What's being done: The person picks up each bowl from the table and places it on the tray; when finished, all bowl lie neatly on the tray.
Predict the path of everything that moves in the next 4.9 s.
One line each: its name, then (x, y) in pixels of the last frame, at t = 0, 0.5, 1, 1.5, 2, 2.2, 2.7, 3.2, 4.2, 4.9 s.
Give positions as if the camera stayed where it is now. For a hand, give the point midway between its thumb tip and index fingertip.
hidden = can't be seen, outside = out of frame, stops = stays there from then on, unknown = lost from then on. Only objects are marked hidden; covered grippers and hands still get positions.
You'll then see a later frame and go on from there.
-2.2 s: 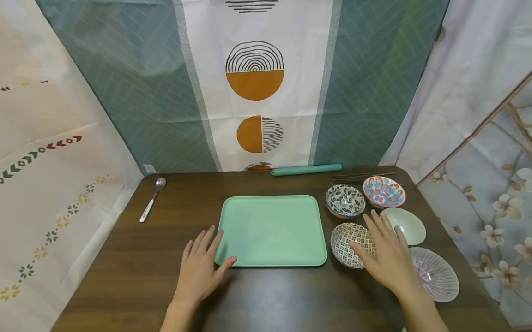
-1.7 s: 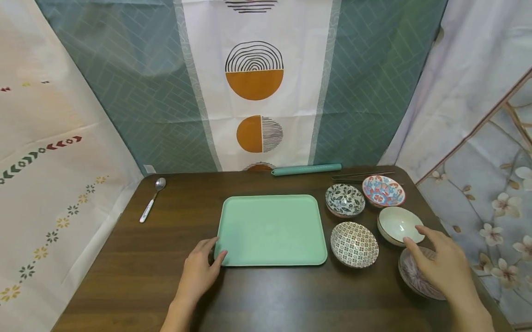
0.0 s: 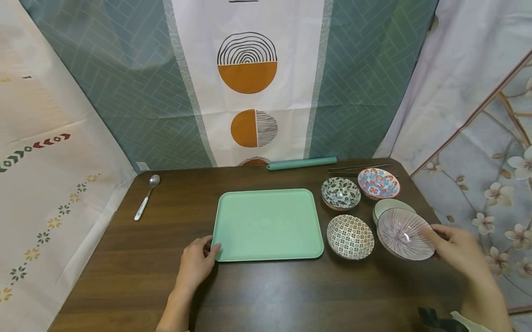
purple striped bowl: (406, 234) (356, 219) (316, 215) (285, 206) (260, 203) (251, 203) (238, 200) (231, 196) stops
right hand: (421, 229) (369, 215) (329, 210) (298, 205) (273, 205) (264, 206) (249, 203) (242, 197) (277, 187) (336, 181)

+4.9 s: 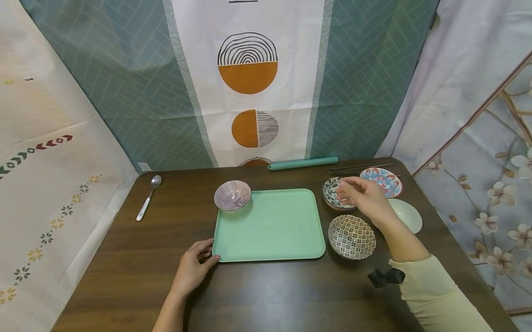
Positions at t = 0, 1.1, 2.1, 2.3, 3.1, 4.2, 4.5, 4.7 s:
cream bowl with brown rim: (400, 217) (400, 217) (402, 210) (394, 204) (332, 198) (266, 221) (250, 228) (244, 231)
right hand: (337, 181) (417, 205) (418, 217) (409, 208) (346, 200) (281, 222) (265, 228) (259, 230)

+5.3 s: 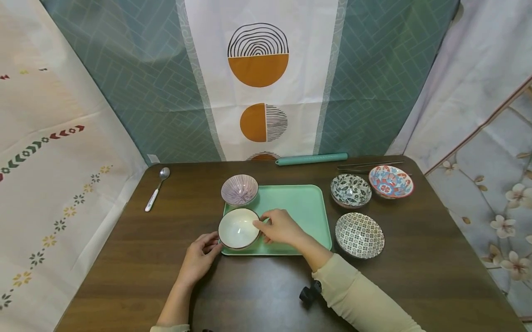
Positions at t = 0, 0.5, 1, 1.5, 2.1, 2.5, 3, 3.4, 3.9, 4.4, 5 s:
red and blue floral bowl: (391, 183) (391, 183) (391, 183) (391, 183) (391, 183) (390, 181) (393, 179) (384, 172) (354, 172) (324, 183) (297, 195)
right hand: (252, 225) (288, 197) (335, 177) (372, 177) (396, 194) (396, 191) (405, 188) (397, 179) (367, 176) (338, 184) (311, 195)

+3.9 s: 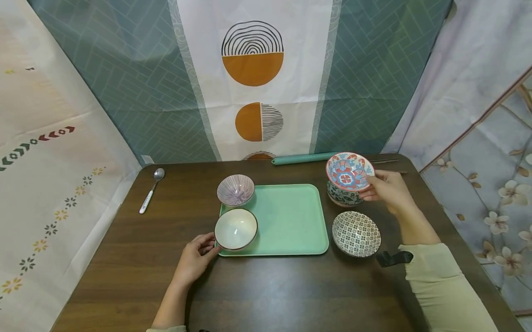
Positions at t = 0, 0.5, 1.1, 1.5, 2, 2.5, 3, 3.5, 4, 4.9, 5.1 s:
red and blue floral bowl: (350, 172) (320, 183) (294, 195) (281, 202) (273, 207) stops
right hand: (364, 174) (335, 183) (307, 194) (293, 202) (284, 212) (281, 215) (302, 196) (345, 181) (365, 183) (362, 193) (360, 191)

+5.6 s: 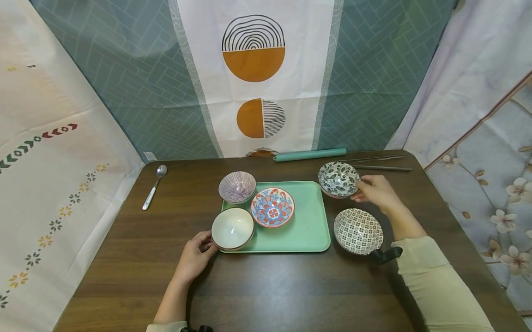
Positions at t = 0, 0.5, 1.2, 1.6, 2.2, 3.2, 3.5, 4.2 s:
dark leaf-patterned bowl: (339, 180) (322, 184) (308, 187) stops
brown lattice-patterned bowl: (358, 231) (358, 231) (358, 231) (358, 231) (358, 231) (357, 230) (356, 231) (331, 224)
right hand: (353, 183) (337, 186) (321, 192) (329, 188) (357, 201) (361, 218) (361, 220) (338, 215)

